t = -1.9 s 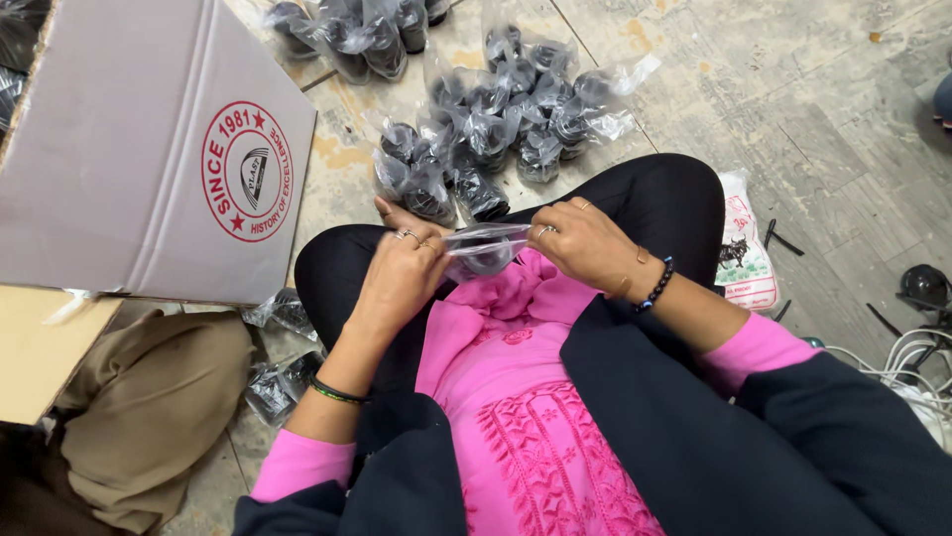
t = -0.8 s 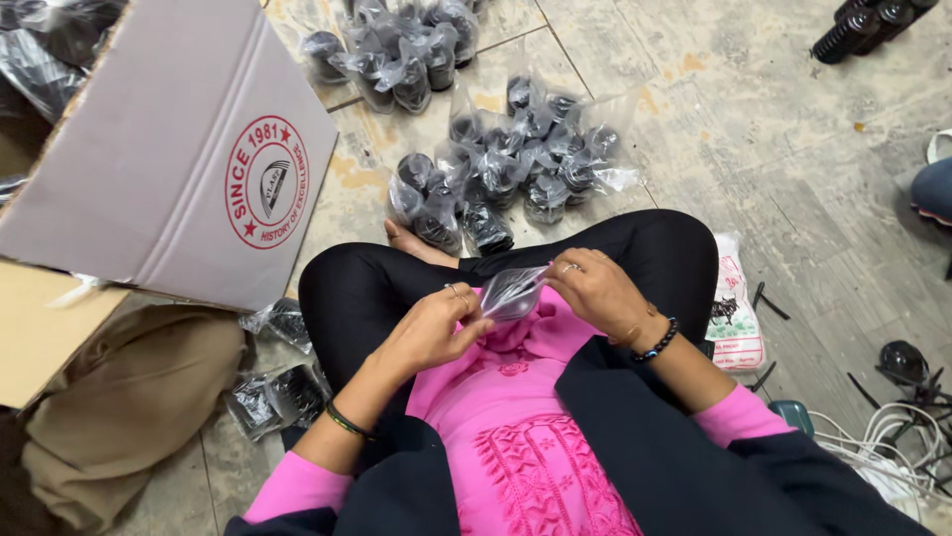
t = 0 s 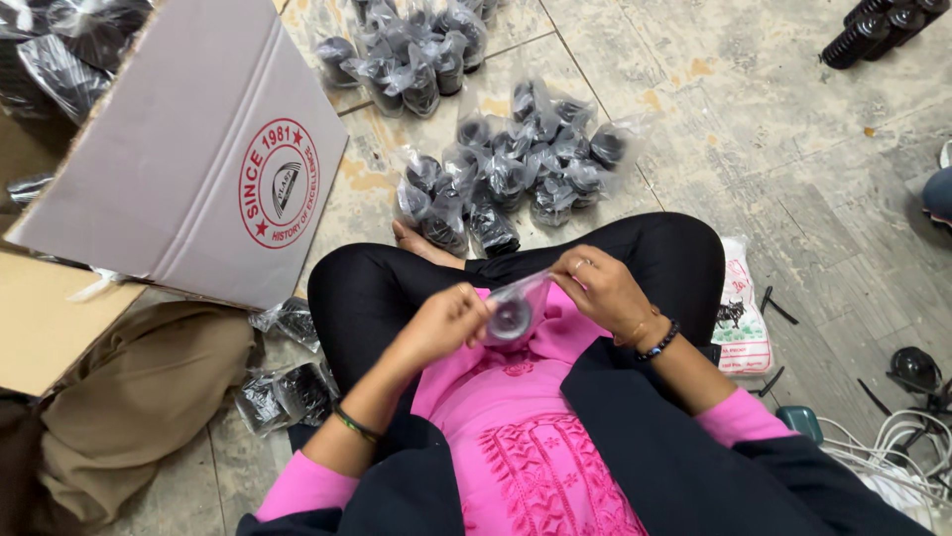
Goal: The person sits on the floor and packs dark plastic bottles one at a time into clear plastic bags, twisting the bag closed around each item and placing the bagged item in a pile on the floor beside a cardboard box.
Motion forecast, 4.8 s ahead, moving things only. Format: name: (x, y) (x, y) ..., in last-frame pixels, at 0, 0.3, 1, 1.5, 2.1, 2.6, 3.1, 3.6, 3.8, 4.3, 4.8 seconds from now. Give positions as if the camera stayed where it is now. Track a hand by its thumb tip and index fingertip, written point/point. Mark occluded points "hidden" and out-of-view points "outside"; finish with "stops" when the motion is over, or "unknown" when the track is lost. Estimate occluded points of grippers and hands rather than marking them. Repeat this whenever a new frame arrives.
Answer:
dark bottle in clear plastic bag: (510, 317) (497, 311) (498, 279) (508, 290) (516, 294) (513, 312) (505, 333) stops
left hand: (490, 307)/(483, 317) (478, 261)/(480, 277) (480, 266)/(486, 277) (479, 261)/(489, 270) (515, 302)/(502, 304) (511, 323)/(497, 327) (498, 312)/(490, 317) (487, 294)/(481, 301) (488, 296)/(483, 301) (498, 309)/(491, 310) (497, 315)/(493, 313)
right hand: (553, 279)/(558, 274) (519, 329)/(514, 319) (494, 349)/(500, 295) (512, 320)/(512, 311) (531, 315)/(518, 268) (513, 328)/(486, 290) (510, 328)/(494, 310) (500, 315)/(501, 310) (502, 315)/(502, 309) (507, 314)/(508, 305) (502, 305)/(508, 300)

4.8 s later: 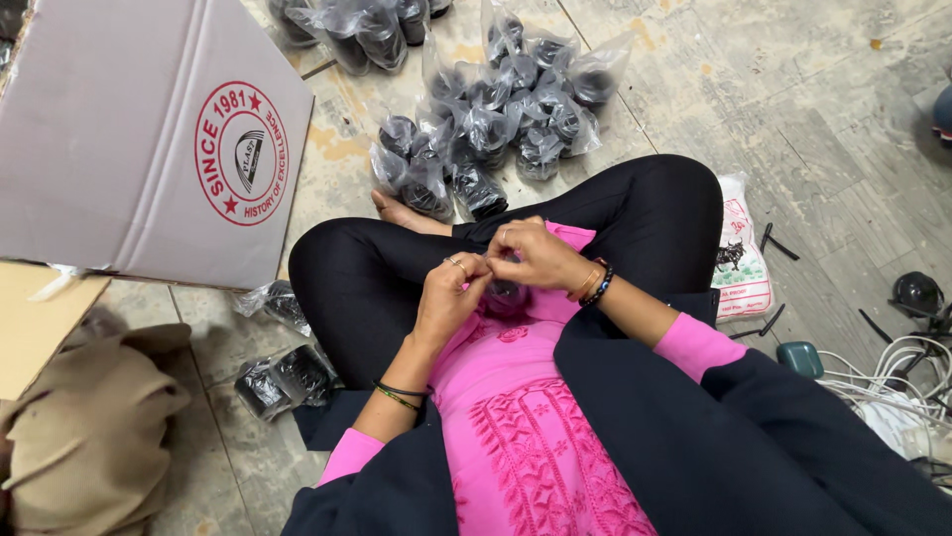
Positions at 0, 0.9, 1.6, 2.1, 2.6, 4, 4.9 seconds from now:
left hand: (489, 276)/(484, 273) (476, 252)/(471, 260) (493, 277)/(487, 279) (486, 247)/(478, 255) (484, 254)/(475, 259) (475, 254)/(466, 269) (475, 256)/(464, 261)

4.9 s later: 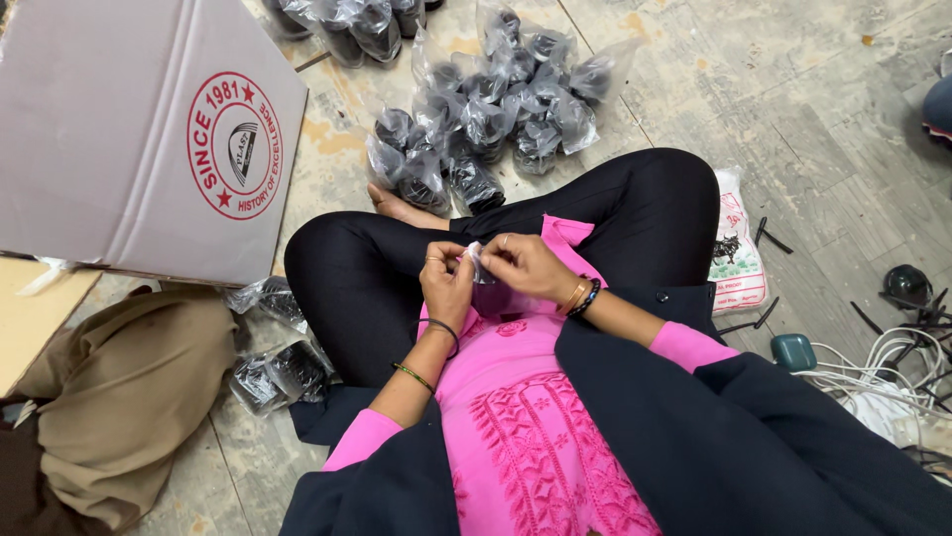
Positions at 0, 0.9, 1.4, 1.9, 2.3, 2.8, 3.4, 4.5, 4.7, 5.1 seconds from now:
dark bottle in clear plastic bag: (489, 289) (500, 284) (498, 277) (512, 278) (504, 282) (497, 279) (499, 288) (493, 258) (489, 258) (496, 290)
left hand: (471, 251)/(461, 257) (480, 256)/(477, 247) (471, 261)/(464, 269) (489, 259)/(482, 265) (499, 266)/(487, 271) (486, 257)/(479, 262) (489, 256)/(480, 260) (474, 260)/(467, 264) (473, 249)/(477, 250) (496, 250)/(497, 246)
right hand: (484, 260)/(483, 261) (502, 249)/(505, 250) (524, 252)/(528, 247) (509, 255)/(507, 250) (504, 250)/(505, 246) (495, 261)/(502, 255) (498, 265)/(500, 262) (512, 241)/(517, 242) (505, 261)/(510, 257) (505, 242)/(505, 241)

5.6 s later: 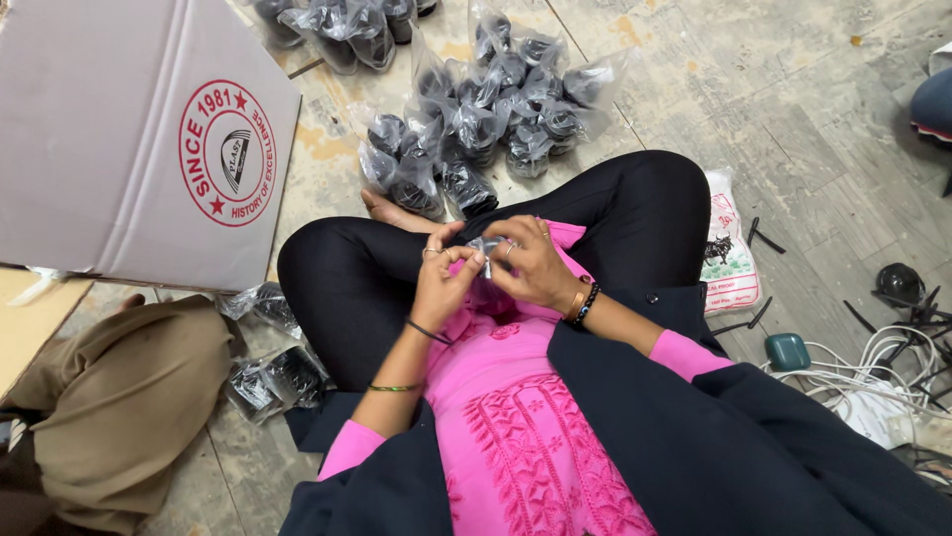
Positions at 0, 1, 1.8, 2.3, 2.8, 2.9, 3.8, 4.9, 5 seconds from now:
dark bottle in clear plastic bag: (486, 275) (481, 260) (242, 393) (264, 331) stops
dark bottle in clear plastic bag: (467, 191) (467, 191) (467, 191) (464, 189) (459, 187) (459, 188) (479, 205) (477, 231) (476, 234)
left hand: (483, 257)/(481, 255) (471, 252)/(477, 251) (210, 382)/(205, 391) (440, 222)/(436, 202) (463, 221)/(444, 195) (465, 220)/(449, 192) (473, 213)/(467, 214) (451, 212)/(446, 211) (456, 212)/(450, 212)
right hand: (496, 266)/(498, 257) (486, 259)/(492, 252) (497, 221)/(483, 186) (462, 209)/(460, 167) (461, 223)/(441, 155) (455, 219)/(440, 157) (471, 215)/(469, 187) (521, 215)/(505, 211) (510, 230)/(494, 219)

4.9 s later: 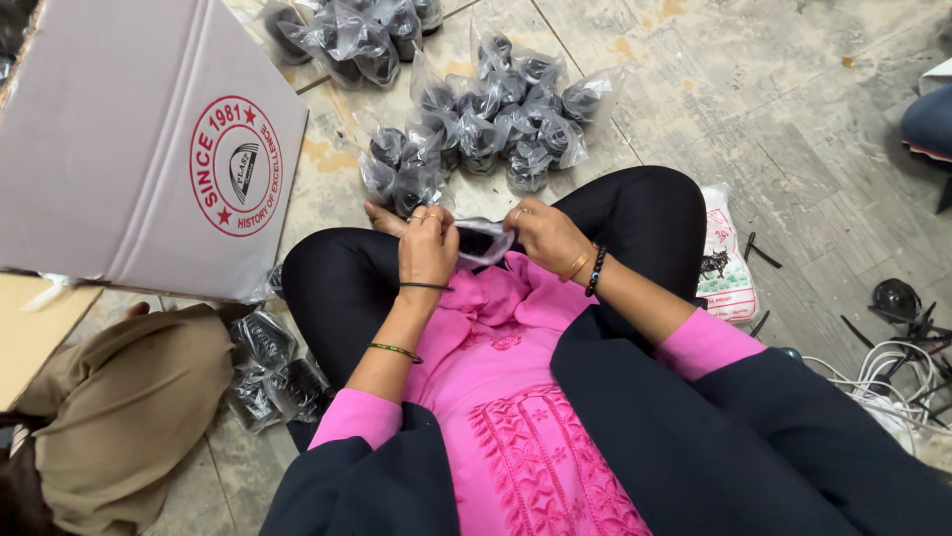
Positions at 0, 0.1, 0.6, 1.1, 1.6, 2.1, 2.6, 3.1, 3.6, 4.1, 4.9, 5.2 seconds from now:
dark bottle in clear plastic bag: (476, 243) (474, 245) (459, 243) (484, 251) (500, 257) (492, 269) (488, 265) (439, 265) (461, 249) (493, 269) (498, 280) (485, 254)
left hand: (451, 225)/(446, 224) (456, 225)/(450, 224) (419, 218)/(416, 215) (457, 255)/(446, 237) (492, 267)/(484, 241) (466, 278)/(448, 271) (464, 283)/(452, 267) (466, 245)/(467, 255) (497, 268)/(480, 275) (485, 272)/(474, 277) (490, 270)/(479, 275) (473, 253)/(464, 256)
right hand: (520, 228)/(504, 224) (509, 243)/(493, 231) (499, 248)/(500, 240) (514, 244)/(520, 235) (530, 236)/(530, 228) (528, 247)/(534, 240) (517, 241)/(522, 231) (502, 294)/(501, 289) (500, 254)/(502, 248) (495, 269)/(501, 265) (500, 270)/(504, 262) (490, 268)/(489, 240)

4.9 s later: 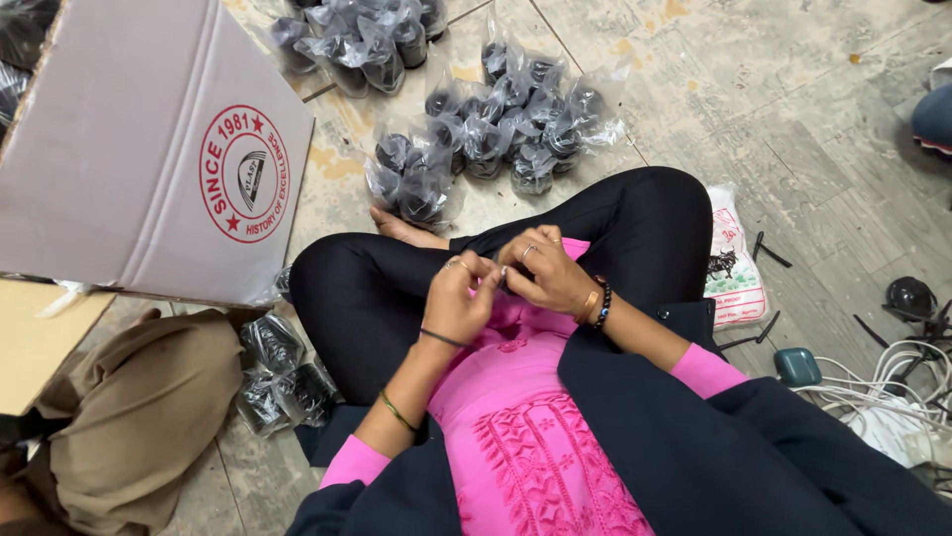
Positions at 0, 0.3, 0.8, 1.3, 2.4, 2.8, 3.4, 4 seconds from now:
dark bottle in clear plastic bag: (503, 283) (491, 257) (492, 256) (506, 295) (502, 297) (488, 283) (485, 274) (291, 352)
left hand: (495, 273)/(484, 278) (478, 257)/(469, 259) (469, 258)/(465, 261) (497, 268)/(499, 264) (492, 274)/(488, 268) (474, 257)/(480, 253) (477, 256)/(478, 256) (259, 350)/(251, 349)
right hand: (505, 273)/(510, 265) (495, 272)/(494, 243) (510, 250)/(515, 248) (507, 257)/(507, 254) (504, 270)/(504, 266) (491, 268)/(489, 251) (494, 262)/(500, 257) (520, 193)/(541, 181)

